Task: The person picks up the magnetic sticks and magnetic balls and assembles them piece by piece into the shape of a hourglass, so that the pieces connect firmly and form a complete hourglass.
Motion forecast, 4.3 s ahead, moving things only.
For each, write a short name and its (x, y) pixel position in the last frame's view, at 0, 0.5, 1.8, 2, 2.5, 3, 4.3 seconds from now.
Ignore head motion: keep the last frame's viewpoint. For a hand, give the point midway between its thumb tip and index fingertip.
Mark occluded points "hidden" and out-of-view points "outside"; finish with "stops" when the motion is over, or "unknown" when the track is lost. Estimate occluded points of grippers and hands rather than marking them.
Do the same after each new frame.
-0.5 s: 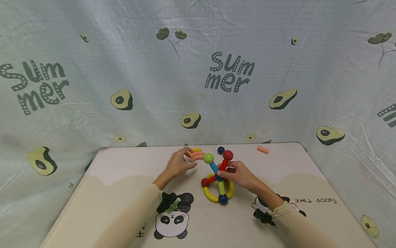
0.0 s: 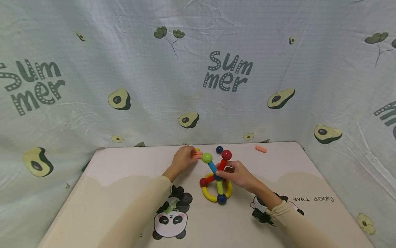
curved peach magnetic stick: (198, 157) (198, 158) (203, 149) (206, 146) (208, 146) (208, 147) (210, 151)
left hand: (194, 156) (198, 157) (203, 146) (206, 144) (209, 144) (208, 145) (210, 148)

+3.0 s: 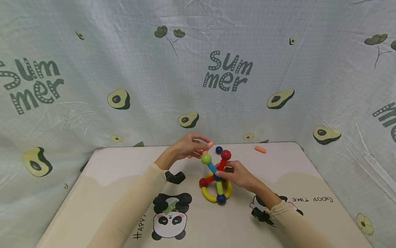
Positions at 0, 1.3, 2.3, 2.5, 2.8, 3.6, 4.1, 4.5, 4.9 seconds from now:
green magnetic ball: (206, 159) (205, 162) (204, 164) (204, 164) (203, 164) (205, 170) (205, 173) stops
red magnetic ball: (226, 155) (225, 153) (224, 153) (223, 152) (223, 153) (215, 152) (212, 152) stops
curved peach magnetic stick: (208, 147) (209, 151) (211, 154) (211, 154) (210, 154) (206, 158) (203, 160) stops
light blue magnetic stick: (212, 168) (212, 170) (211, 171) (212, 171) (211, 171) (213, 175) stops
red magnetic stick: (222, 165) (221, 162) (221, 163) (221, 163) (221, 164) (217, 164) (215, 165) stops
left hand: (208, 145) (210, 148) (210, 151) (210, 151) (209, 152) (203, 156) (200, 158) stops
right hand: (213, 171) (213, 169) (215, 168) (216, 168) (216, 168) (214, 169) (220, 167) (239, 155) (255, 148)

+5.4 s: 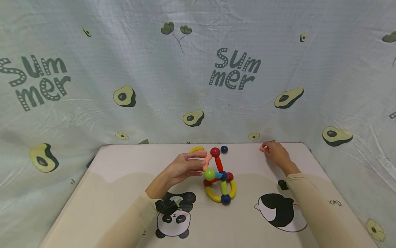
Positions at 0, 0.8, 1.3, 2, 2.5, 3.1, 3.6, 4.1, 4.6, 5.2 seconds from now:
short straight peach magnetic stick: (264, 149) (263, 149) (259, 152) (240, 159) (231, 165) (226, 167) stops
right hand: (259, 149) (257, 149) (256, 151) (237, 158) (228, 164) (223, 166) (222, 168) (222, 168) (224, 166) (227, 150)

